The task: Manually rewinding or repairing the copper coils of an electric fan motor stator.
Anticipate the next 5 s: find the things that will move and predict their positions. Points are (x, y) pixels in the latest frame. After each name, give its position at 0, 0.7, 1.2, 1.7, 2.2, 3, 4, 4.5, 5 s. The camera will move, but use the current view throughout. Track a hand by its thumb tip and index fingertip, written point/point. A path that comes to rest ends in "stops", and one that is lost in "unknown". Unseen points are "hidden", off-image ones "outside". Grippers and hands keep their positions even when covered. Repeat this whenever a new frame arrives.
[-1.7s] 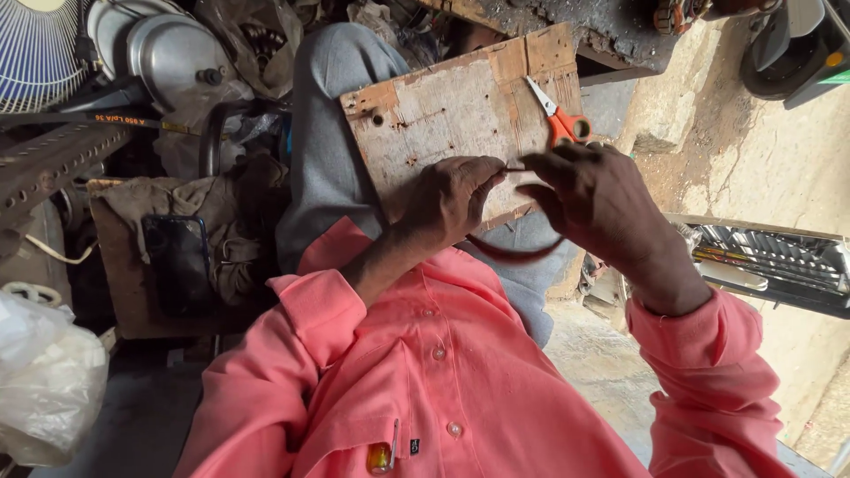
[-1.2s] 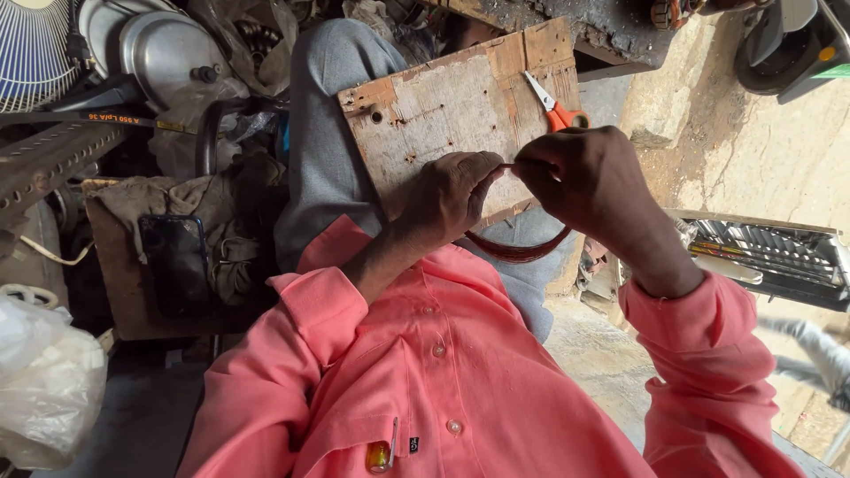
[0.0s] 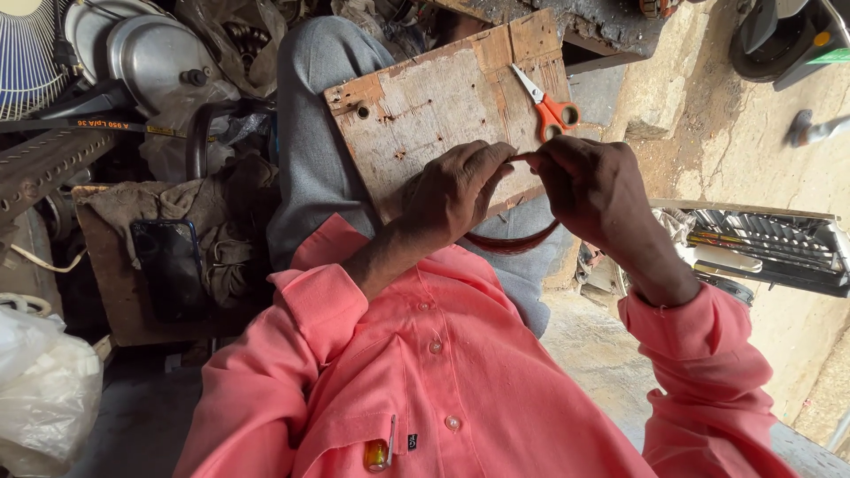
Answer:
copper wire coil: (513, 232) (510, 231) (506, 237) (508, 224) (508, 226) (511, 231) (519, 203) (508, 230) (502, 238)
left hand: (506, 169)/(510, 150) (511, 167)/(505, 151) (518, 165)/(514, 154) (513, 157)/(508, 143) (509, 162)/(510, 150) (500, 164)/(513, 159) (498, 160)/(503, 149) (530, 164)/(539, 148) (543, 178)/(548, 159)
right hand: (532, 162)/(537, 165) (536, 164)/(534, 145) (527, 167)/(531, 161) (545, 161)/(549, 133) (544, 163)/(539, 148) (530, 148)/(527, 136) (588, 144)/(537, 161) (595, 157)/(552, 195) (574, 167)/(560, 202)

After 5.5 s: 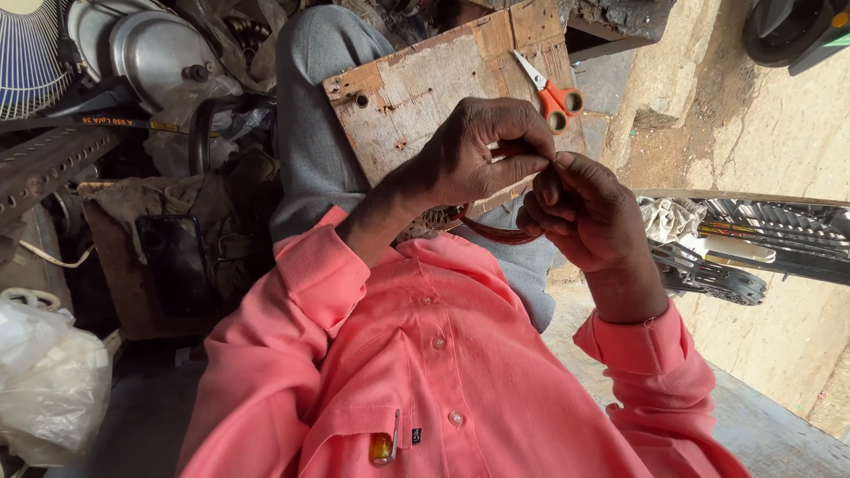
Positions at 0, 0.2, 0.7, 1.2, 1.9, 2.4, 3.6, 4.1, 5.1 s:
copper wire coil: (502, 231) (505, 229) (516, 171) (529, 127) (525, 226) (582, 261) (531, 266) (534, 260) (520, 260)
round metal motor stator: (433, 220) (433, 220) (433, 220) (451, 191) (487, 243) (591, 258) (569, 259) (539, 262) (524, 252)
left hand: (542, 163)/(542, 151) (538, 159)/(547, 145) (493, 138)/(514, 110) (444, 239)/(438, 143) (452, 259)/(488, 194) (520, 271)/(571, 216) (503, 321)/(549, 233) (481, 252)/(484, 229) (478, 255)/(484, 250)
right hand: (575, 156)/(560, 198) (579, 153)/(551, 190) (511, 267)/(516, 219) (541, 194)/(527, 140) (608, 160)/(559, 153) (667, 232)/(627, 214) (519, 303)/(522, 284) (513, 288)/(516, 299) (504, 307)/(508, 272)

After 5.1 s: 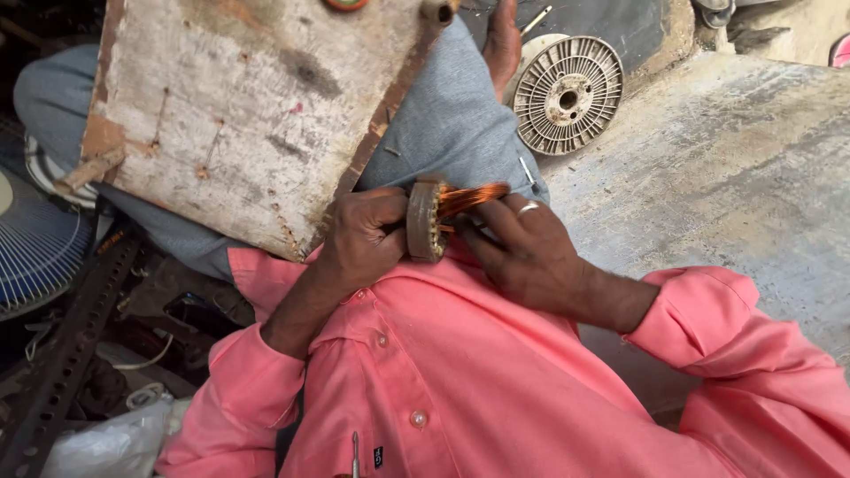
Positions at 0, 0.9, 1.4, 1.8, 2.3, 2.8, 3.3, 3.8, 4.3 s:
copper wire coil: (473, 198) (473, 204) (470, 199) (472, 207) (464, 214) stops
left hand: (417, 222)/(417, 217) (422, 226)/(410, 217) (425, 220)/(428, 195) (422, 228)/(414, 210) (419, 239)/(414, 223) (425, 246)/(414, 228) (415, 236)/(414, 221) (416, 237)/(408, 218) (415, 234)/(416, 217)
right hand: (475, 261)/(460, 222) (452, 235)/(464, 217) (452, 242)/(461, 214) (446, 236)/(459, 218) stops

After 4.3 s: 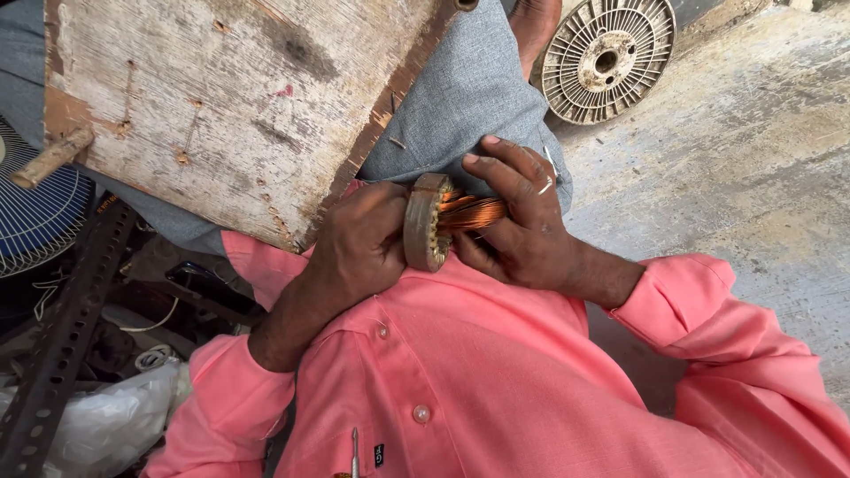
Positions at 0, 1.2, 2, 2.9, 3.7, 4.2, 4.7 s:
copper wire coil: (471, 212) (465, 214) (464, 215) (474, 187) (478, 177) (460, 194) (455, 197)
round metal motor stator: (426, 222) (422, 222) (420, 224) (429, 208) (432, 198) stops
left hand: (420, 232)/(420, 214) (428, 233)/(411, 220) (421, 235)/(407, 230) (407, 224)/(407, 210) (421, 216)/(412, 202) (425, 215)/(422, 196) (431, 218)/(423, 197)
right hand: (452, 237)/(470, 215) (448, 242)/(475, 223) (473, 242)/(459, 230) (506, 237)/(478, 230) (529, 210)/(516, 201) (477, 189)/(466, 155) (473, 185)/(461, 163)

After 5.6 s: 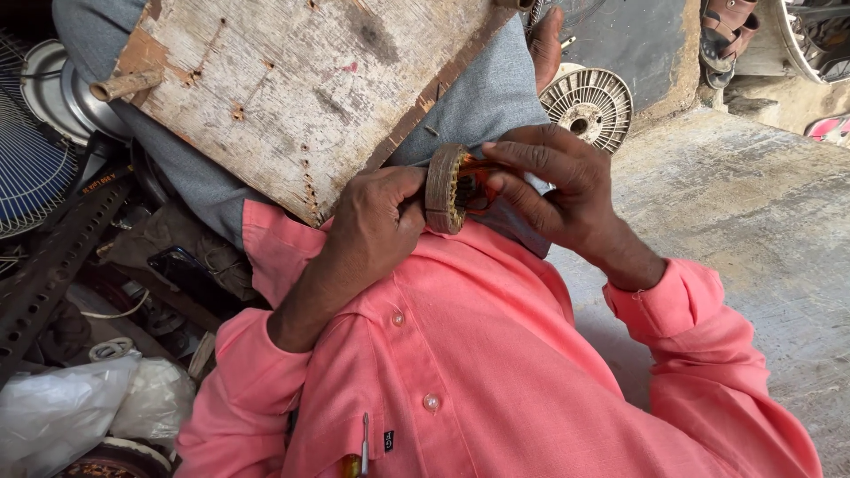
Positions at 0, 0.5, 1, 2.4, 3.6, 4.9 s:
copper wire coil: (478, 182) (489, 182) (493, 144) (493, 153) (492, 174) hidden
round metal motor stator: (446, 189) (447, 192) (454, 169) (453, 173) (461, 189) (376, 153)
left hand: (417, 199)/(424, 192) (410, 200)/(420, 197) (422, 169)/(431, 168) (420, 175)/(436, 166) (417, 200)/(432, 192) (406, 207)/(410, 199)
right hand: (493, 183)/(490, 147) (509, 201)/(506, 189) (475, 159)/(488, 141) (495, 213)/(478, 194) (496, 232)/(469, 211) (335, 125)/(301, 89)

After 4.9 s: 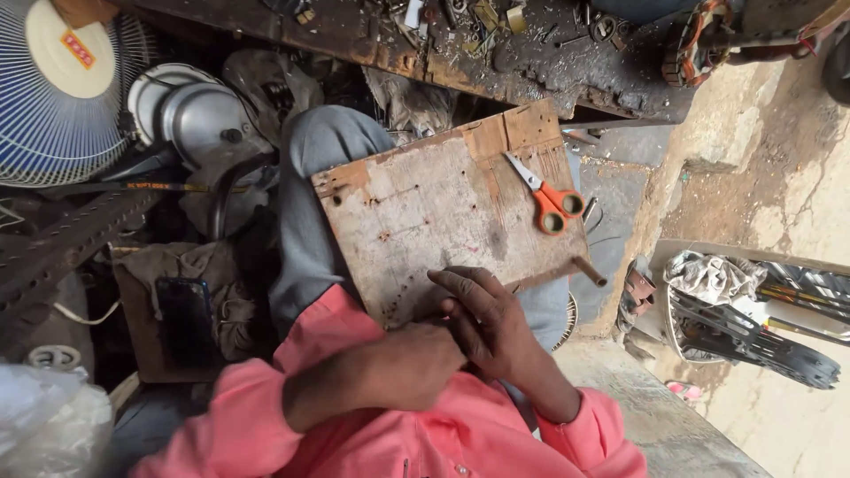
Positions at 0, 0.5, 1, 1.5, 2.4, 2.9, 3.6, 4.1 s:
round metal motor stator: (433, 313) (469, 343) stops
orange-handled scissors: (546, 197) (546, 206) (537, 209) (481, 305) (524, 253) (463, 322) (445, 314) (452, 307)
small insulation paper piece: (515, 19) (501, 87) (481, 185) (449, 337) (377, 349) (399, 359) (406, 343) (405, 346)
left hand: (450, 375)/(451, 366) (523, 40)/(519, 44) unknown
right hand: (448, 307)/(438, 274) (542, 222)/(542, 197) (562, 239)/(555, 198) (488, 375)/(479, 292) (502, 295)/(522, 250) (456, 383)/(452, 313) (448, 371)/(435, 313) (449, 359)/(444, 304)

